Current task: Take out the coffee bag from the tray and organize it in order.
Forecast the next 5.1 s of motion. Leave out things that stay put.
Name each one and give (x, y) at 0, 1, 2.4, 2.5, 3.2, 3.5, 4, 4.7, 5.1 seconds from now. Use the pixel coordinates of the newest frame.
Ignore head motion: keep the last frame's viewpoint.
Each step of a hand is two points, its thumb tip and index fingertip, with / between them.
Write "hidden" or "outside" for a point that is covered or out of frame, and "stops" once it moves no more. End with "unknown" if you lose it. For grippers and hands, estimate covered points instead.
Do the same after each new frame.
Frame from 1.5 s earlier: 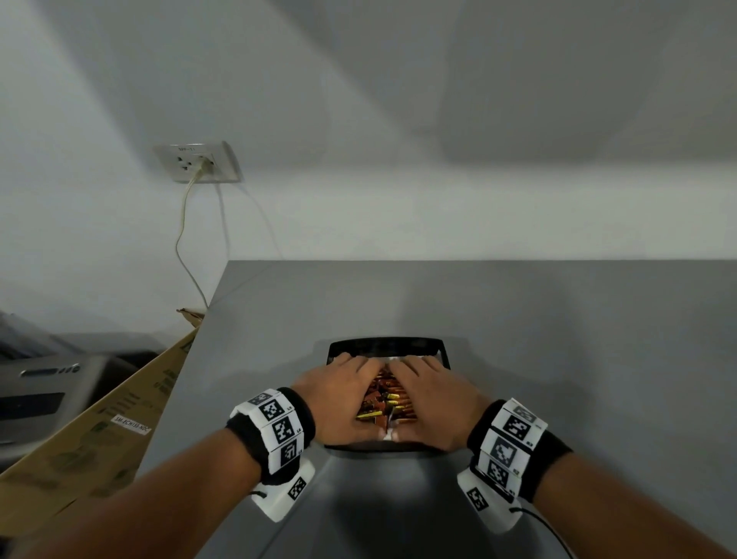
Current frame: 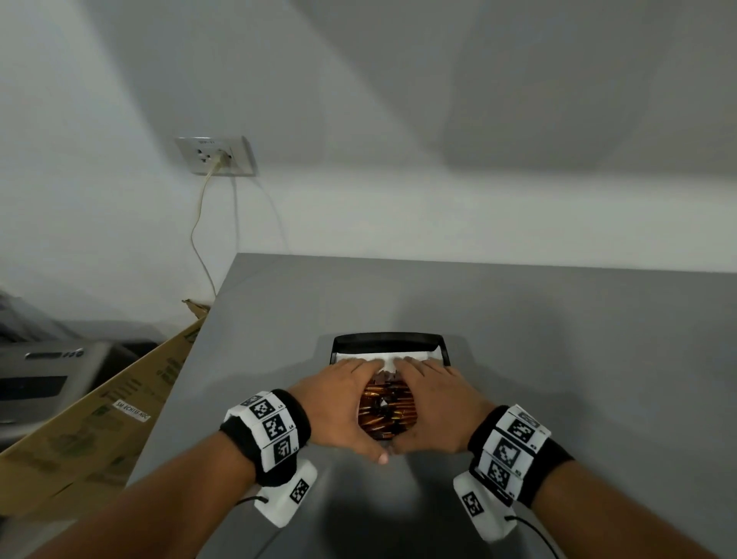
stack of orange coffee sachets: (387, 386) (386, 378) (396, 330) (401, 337) (396, 338) (401, 335) (399, 336) (377, 337) (405, 326)
left hand: (390, 455)/(388, 363) (366, 374)/(373, 373) (410, 331)/(428, 323) (421, 345)/(431, 331) (404, 338)/(403, 312) (406, 342)/(407, 318) (404, 338)/(415, 327) (384, 341)/(393, 324) (413, 348)/(406, 320)
right hand: (382, 445)/(391, 360) (400, 383)/(394, 364) (391, 352)/(408, 275) (391, 389)/(394, 286) (417, 332)/(422, 318) (431, 323)/(425, 311) (415, 323)/(408, 314) (442, 310)/(429, 302) (433, 314)/(417, 312)

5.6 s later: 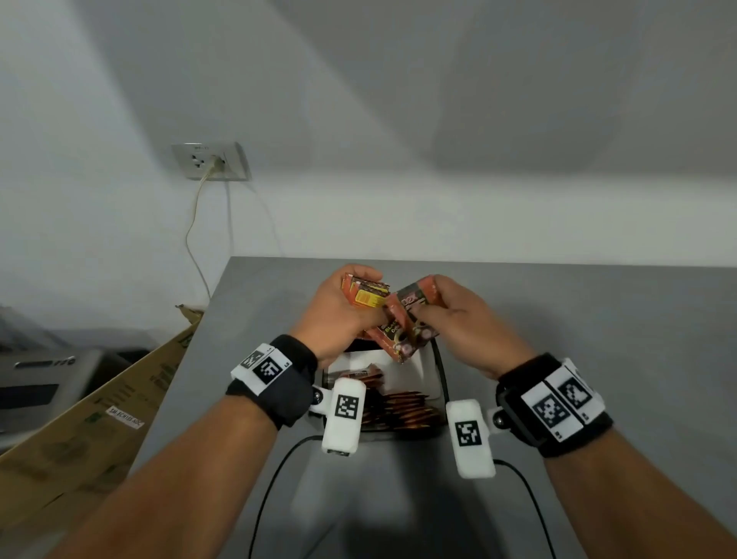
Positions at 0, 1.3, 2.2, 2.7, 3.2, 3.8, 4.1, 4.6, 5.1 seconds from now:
stack of orange coffee sachets: (389, 313) (386, 312) (383, 306) (400, 299) (400, 301) (430, 292) (403, 299) (383, 308) (376, 319)
left hand: (388, 317)/(379, 280) (385, 297)/(389, 295) (372, 311)/(363, 288) (382, 313)/(381, 294) (386, 312)/(396, 293) (351, 292)/(363, 282) (371, 303)/(372, 292) (397, 307)/(411, 300) (390, 321)/(401, 301)
right hand: (414, 303)/(404, 296) (406, 311)/(391, 296) (421, 306)/(408, 288) (427, 291)/(412, 275) (417, 298)/(404, 282) (440, 291)/(430, 275) (412, 309)/(403, 286) (378, 334)/(408, 249) (370, 361)/(356, 289)

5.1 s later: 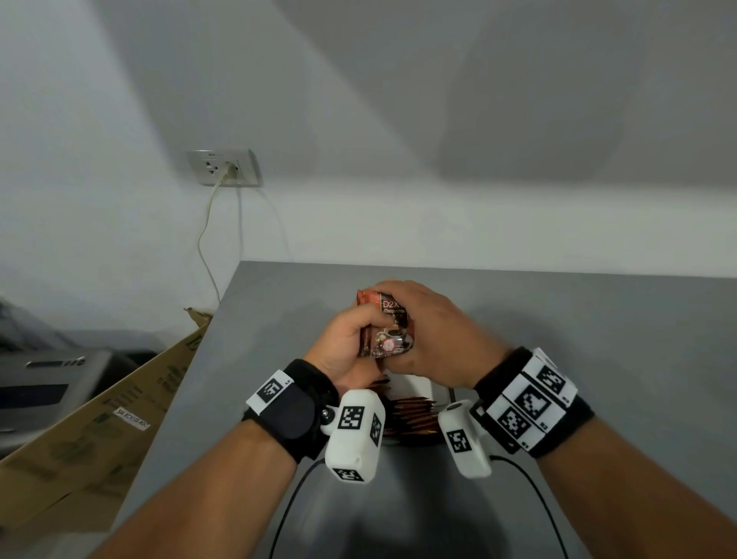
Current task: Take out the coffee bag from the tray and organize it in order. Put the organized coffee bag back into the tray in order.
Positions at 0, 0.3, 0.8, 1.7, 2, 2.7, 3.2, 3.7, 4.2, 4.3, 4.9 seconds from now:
stack of orange coffee sachets: (386, 324) (378, 321) (333, 331) (335, 340) (364, 336) (312, 329) (316, 334) (333, 329) (294, 326) (290, 326) (294, 334)
orange coffee sachet: hidden hidden hidden hidden hidden hidden hidden (350, 329) (347, 333) (349, 340) (351, 348)
left hand: (400, 326)/(411, 306) (398, 332)/(393, 292) (349, 333)/(349, 319) (343, 348)/(354, 325) (377, 356)/(378, 312) (331, 339)/(328, 315) (332, 344)/(334, 323) (353, 341)/(346, 308) (317, 336)/(309, 316) (310, 339)/(305, 323) (308, 345)/(310, 329)
right hand: (380, 365)/(366, 293) (395, 310)/(385, 294) (437, 336)/(424, 336) (438, 334)/(427, 321) (394, 317)/(387, 309) (399, 326)/(392, 334) (403, 327)/(393, 334) (355, 305)/(347, 309) (361, 311)/(349, 320) (366, 318)/(352, 328) (366, 327)/(357, 336)

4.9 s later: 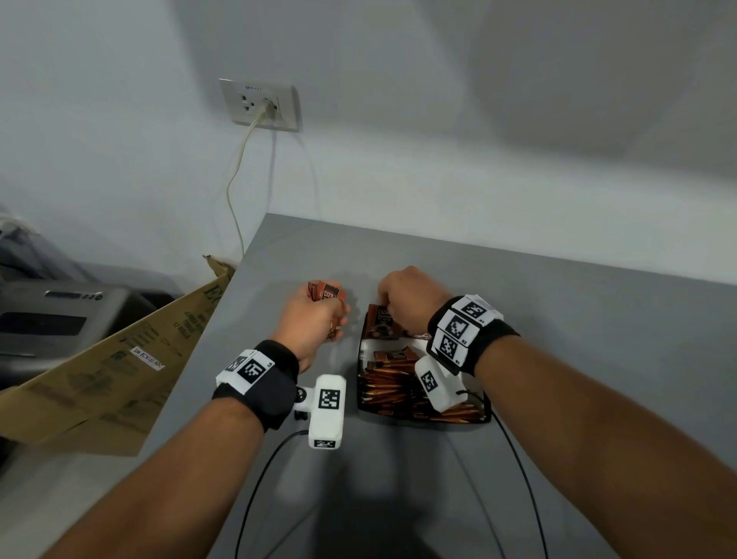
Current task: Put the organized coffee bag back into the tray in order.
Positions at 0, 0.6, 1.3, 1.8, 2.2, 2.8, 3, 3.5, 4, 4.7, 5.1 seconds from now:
stack of orange coffee sachets: (327, 301) (341, 305) (340, 300) (354, 303) (384, 308) (360, 294) (357, 298) (361, 301) (372, 291) (337, 300) (350, 304)
orange coffee sachet: hidden hidden hidden hidden hidden hidden hidden hidden (393, 293) (381, 320) (385, 318)
left hand: (341, 314)/(345, 298) (356, 318)/(355, 296) (358, 311)/(356, 291) (371, 316)/(369, 296) (397, 320)/(397, 290) (374, 307)/(373, 288) (371, 311)/(372, 294) (372, 316)/(375, 296) (400, 318)/(399, 283) (345, 306)/(348, 294) (356, 317)/(352, 296)
right hand: (401, 302)/(390, 310) (400, 300)/(390, 303) (471, 305)/(458, 309) (478, 316)/(465, 320) (462, 299)/(455, 296) (442, 310)/(427, 315) (445, 312)/(427, 317) (446, 309)/(430, 313) (413, 288)/(405, 285) (406, 306)/(389, 311) (400, 304)/(390, 306)

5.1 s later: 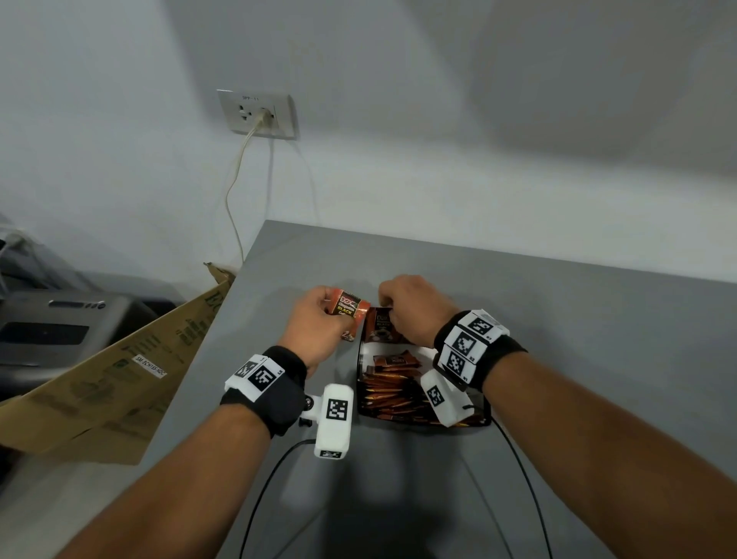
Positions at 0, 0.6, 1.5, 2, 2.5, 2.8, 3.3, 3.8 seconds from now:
bunch of orange coffee sachets: (393, 365) (393, 365) (393, 365) (388, 359) (388, 350) (408, 306) (426, 306) (427, 302)
left hand: (354, 322)/(350, 301) (380, 316)/(380, 303) (378, 370)/(391, 339) (378, 368)/(384, 342) (364, 364)/(360, 352) (414, 319)/(392, 294) (449, 308)/(455, 293) (434, 304)/(437, 296)
right hand: (398, 308)/(388, 310) (476, 319)/(466, 321) (430, 341)/(426, 333) (386, 379)/(392, 356) (400, 353)/(399, 351) (414, 310)/(415, 299) (422, 348)/(424, 264) (463, 308)/(467, 264)

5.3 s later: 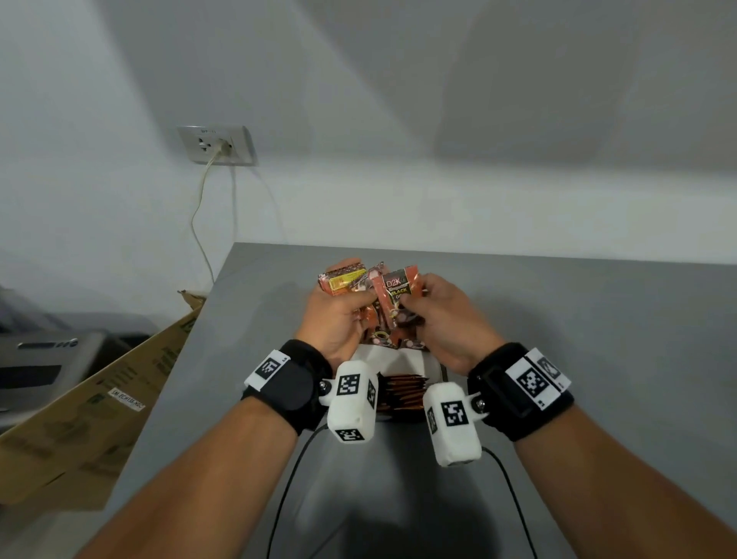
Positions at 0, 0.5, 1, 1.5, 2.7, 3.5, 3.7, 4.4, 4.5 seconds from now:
bunch of orange coffee sachets: (373, 290) (378, 287) (380, 294) (372, 297) (370, 302) (416, 304) (396, 295) (370, 312) (366, 312)
left hand: (382, 300)/(374, 276) (382, 305)/(371, 277) (378, 305)/(379, 286) (368, 295)/(363, 281) (360, 300)/(353, 279) (346, 289)/(365, 276) (383, 288)/(385, 279) (378, 314)/(400, 301) (383, 317)/(396, 298)
right hand: (403, 298)/(395, 290) (414, 289)/(401, 284) (409, 294)/(392, 287) (405, 311)/(386, 298) (406, 316)/(387, 298) (427, 302)/(414, 301) (412, 299)/(398, 291) (381, 315)/(380, 278) (379, 334)/(383, 261)

